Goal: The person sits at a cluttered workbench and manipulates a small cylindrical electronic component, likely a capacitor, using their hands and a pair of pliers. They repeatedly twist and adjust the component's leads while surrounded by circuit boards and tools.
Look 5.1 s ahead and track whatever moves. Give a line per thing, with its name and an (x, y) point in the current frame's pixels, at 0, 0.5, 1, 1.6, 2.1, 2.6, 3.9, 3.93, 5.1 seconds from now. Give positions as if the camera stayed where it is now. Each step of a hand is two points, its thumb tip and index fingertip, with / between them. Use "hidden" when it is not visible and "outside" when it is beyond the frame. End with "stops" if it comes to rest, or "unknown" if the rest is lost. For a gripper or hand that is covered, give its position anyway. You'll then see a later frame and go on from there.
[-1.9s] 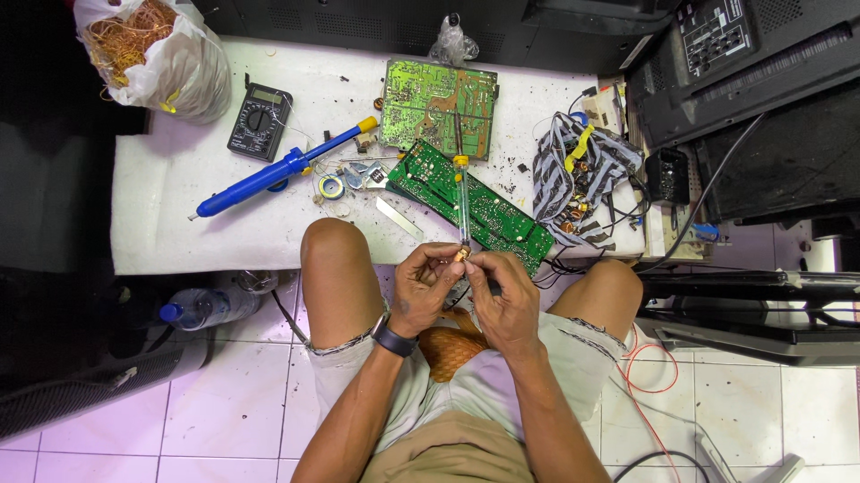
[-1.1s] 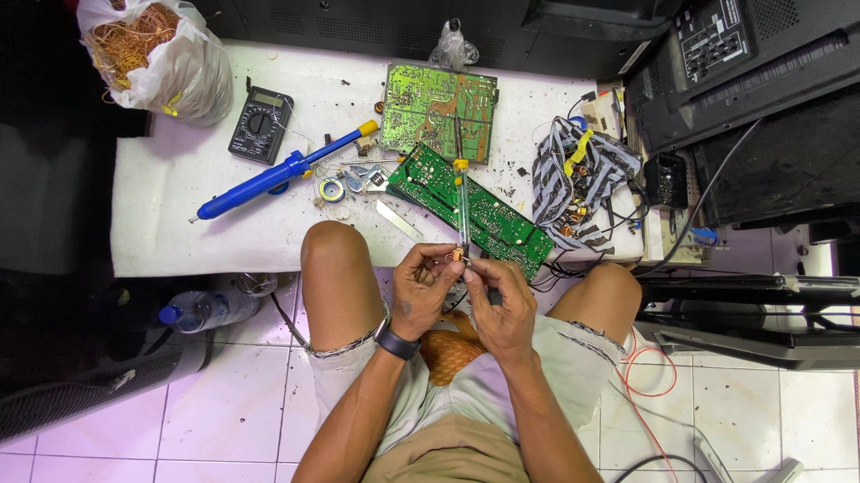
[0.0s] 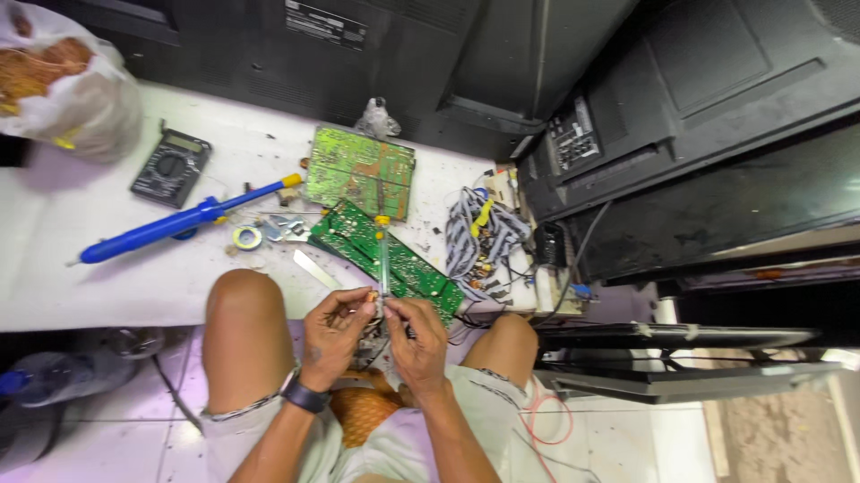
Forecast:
small copper-wound toroid coil: (372, 297) (376, 297) (384, 303) (385, 316) (391, 314) (396, 320) (394, 301) stops
left hand: (374, 306)/(370, 288) (369, 305)/(371, 287) (373, 303)/(386, 291) (376, 308)/(377, 289) (388, 311)/(391, 300) (376, 300)/(383, 297) (392, 310)/(384, 279) (391, 310)/(384, 279) (386, 305)/(388, 288)
right hand: (388, 306)/(387, 300) (386, 306)/(382, 301) (382, 310)/(394, 294) (385, 324)/(388, 308) (395, 328)/(392, 317) (390, 325)/(399, 311) (396, 309)/(403, 281) (396, 310)/(403, 280) (392, 319)/(413, 280)

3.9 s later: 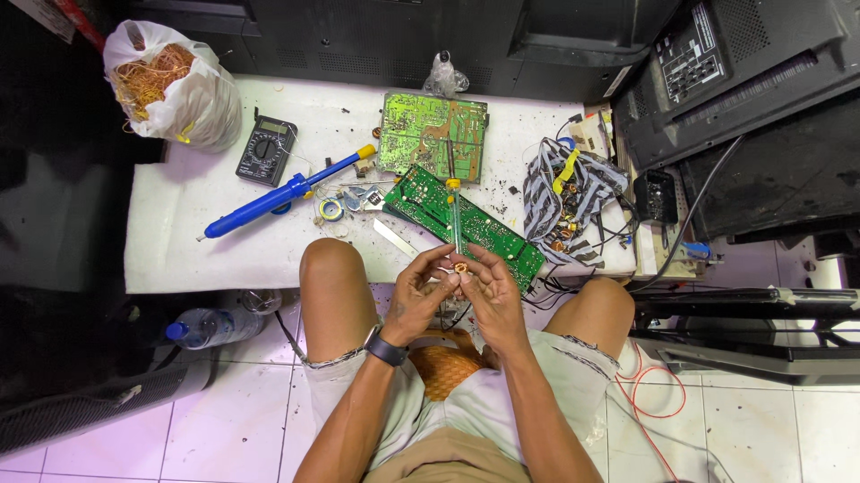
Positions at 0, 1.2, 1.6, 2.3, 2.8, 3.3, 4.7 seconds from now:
small copper-wound toroid coil: (461, 267) (456, 268) (448, 264) (449, 262) (447, 261) (419, 246) (432, 257)
left hand: (458, 276)/(451, 245) (452, 271)/(455, 254) (453, 272)/(451, 250) (450, 269)/(451, 252) (446, 265)/(449, 248) (415, 252)/(422, 239) (455, 248)/(449, 251)
right hand: (461, 276)/(469, 245) (460, 285)/(481, 245) (457, 283)/(471, 250) (463, 274)/(464, 269) (452, 279)/(454, 274) (462, 262)/(485, 236) (479, 259)/(480, 197)

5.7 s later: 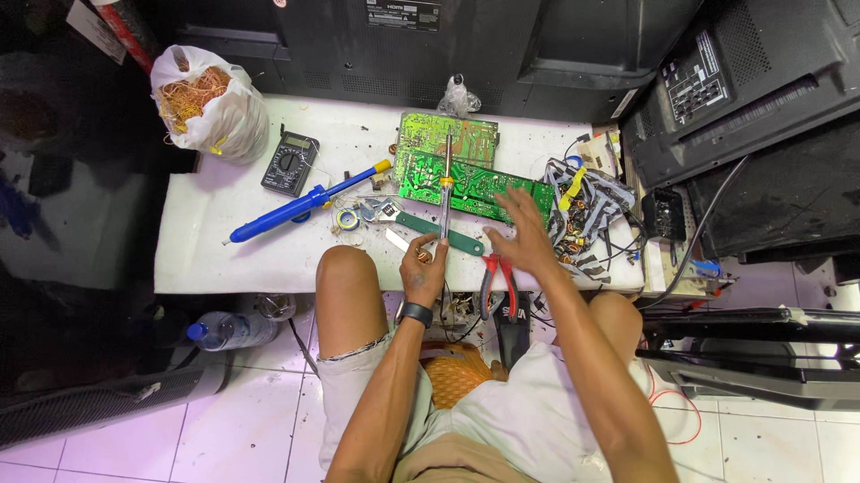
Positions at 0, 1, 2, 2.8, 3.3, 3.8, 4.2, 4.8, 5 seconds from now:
small copper-wound toroid coil: (425, 254) (458, 257) (459, 266) (457, 265) (463, 268) (466, 270) (462, 270) stops
left hand: (442, 243)/(433, 238) (455, 259)/(461, 247) (449, 264)/(460, 258) (445, 260)/(453, 253) (467, 281)/(462, 257) (457, 274)/(461, 259) (463, 276)/(460, 253) (464, 277)/(461, 260) (462, 277)/(458, 262)
right hand: (488, 234)/(494, 195) (461, 272)/(465, 264) (469, 271)/(469, 275) (467, 277)/(467, 268) (481, 270)/(476, 270) (486, 268)/(478, 272) (481, 270)/(475, 274) (477, 272)/(475, 275) (472, 273)/(472, 274)

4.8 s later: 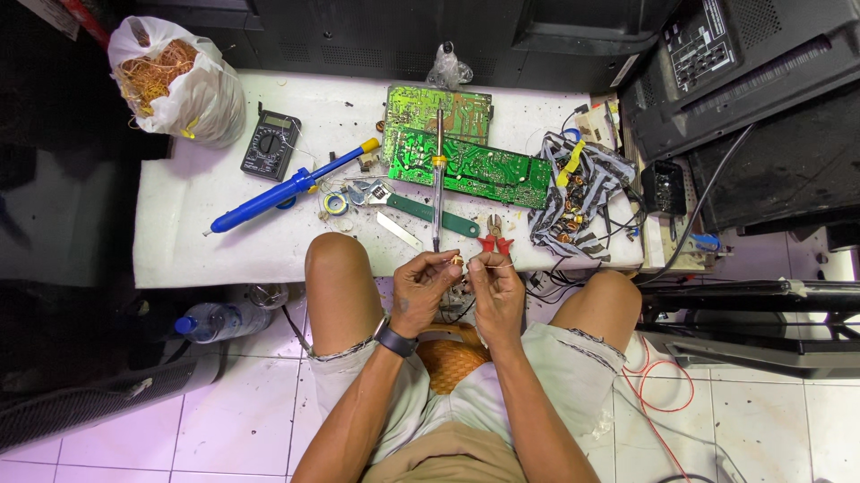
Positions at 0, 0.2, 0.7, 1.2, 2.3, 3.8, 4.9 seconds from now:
small copper-wound toroid coil: (457, 260) (453, 259) (451, 254) (456, 257) (457, 260) (460, 253) (440, 250)
left hand: (460, 266)/(456, 248) (458, 265)/(453, 250) (449, 261)/(451, 245) (450, 262)/(457, 244) (453, 268)/(457, 251) (457, 257)/(465, 239) (437, 254)/(443, 238)
right hand: (474, 260)/(472, 264) (468, 262)/(468, 263) (477, 261)/(475, 259) (472, 263)/(470, 262) (476, 263)/(475, 260) (466, 263)/(464, 265) (456, 275)/(458, 261)

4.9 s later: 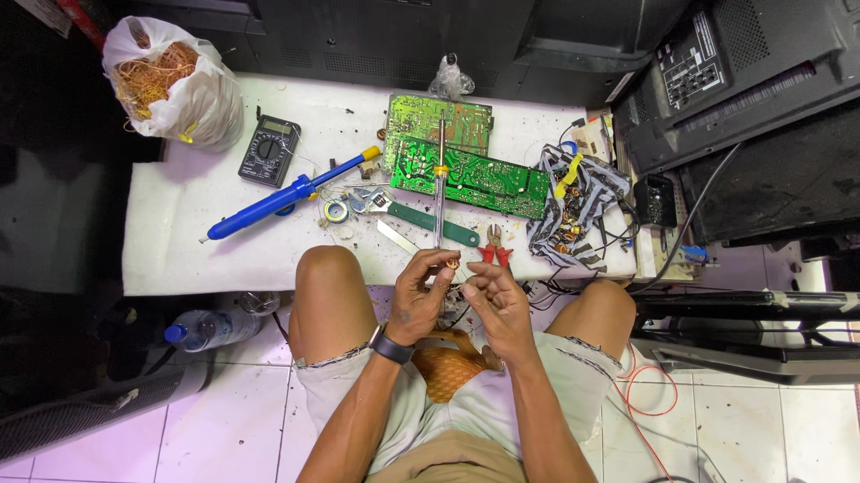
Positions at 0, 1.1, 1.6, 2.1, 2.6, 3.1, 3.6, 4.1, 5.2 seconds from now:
small copper-wound toroid coil: (451, 263) (450, 261) (453, 262) (446, 258) (452, 264) (452, 278) (465, 273) (467, 263) (478, 274)
left hand: (449, 267)/(455, 251) (443, 262)/(449, 251) (447, 265)/(452, 253) (440, 263)/(442, 252) (452, 269)/(453, 251) (446, 283)/(450, 269) (447, 274)/(454, 267) (445, 263)/(451, 260) (463, 281)/(481, 255)
right hand: (467, 288)/(469, 274) (452, 285)/(452, 283) (451, 280)/(449, 279) (449, 278)/(460, 259) (462, 274)/(455, 272) (447, 302)/(464, 309) (515, 334)/(496, 339) (632, 369)/(594, 366) (593, 341)/(634, 310)

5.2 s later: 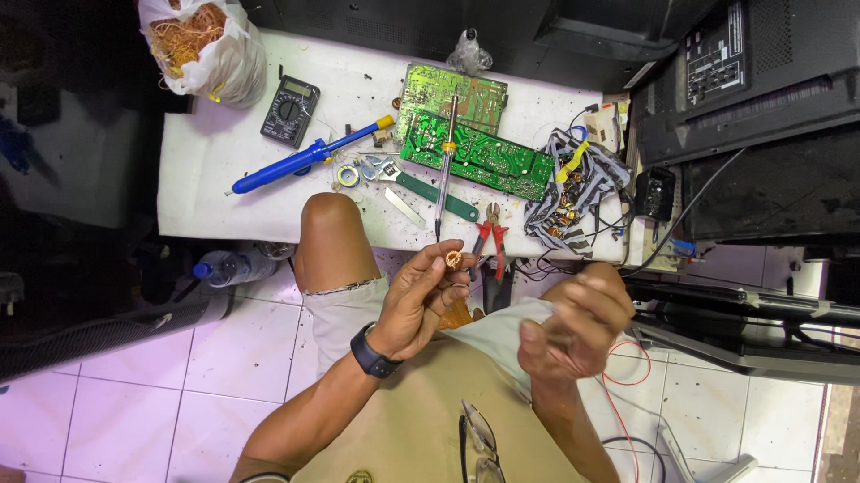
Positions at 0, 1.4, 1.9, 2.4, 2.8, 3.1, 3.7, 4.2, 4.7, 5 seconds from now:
small copper-wound toroid coil: (453, 259) (465, 289) (470, 291) (466, 285) (466, 290) (467, 290) (466, 287) (460, 289) (457, 307) (402, 282)
left hand: (439, 264)/(459, 242) (452, 291)/(462, 272) (465, 299)/(469, 275) (461, 294)/(465, 270) (462, 298)/(467, 271) (461, 296)/(467, 272) (464, 296)/(466, 272) (460, 296)/(461, 275) (459, 313)/(461, 299) (414, 285)/(411, 270)
right hand: (521, 328)/(557, 309) (493, 292)/(497, 282) (484, 298)/(495, 294) (499, 292)/(502, 285) (486, 295)/(487, 295) (476, 300)/(485, 289) (477, 294)/(487, 298) (486, 300)/(477, 273) (500, 354)/(498, 343) (544, 306)/(558, 313)

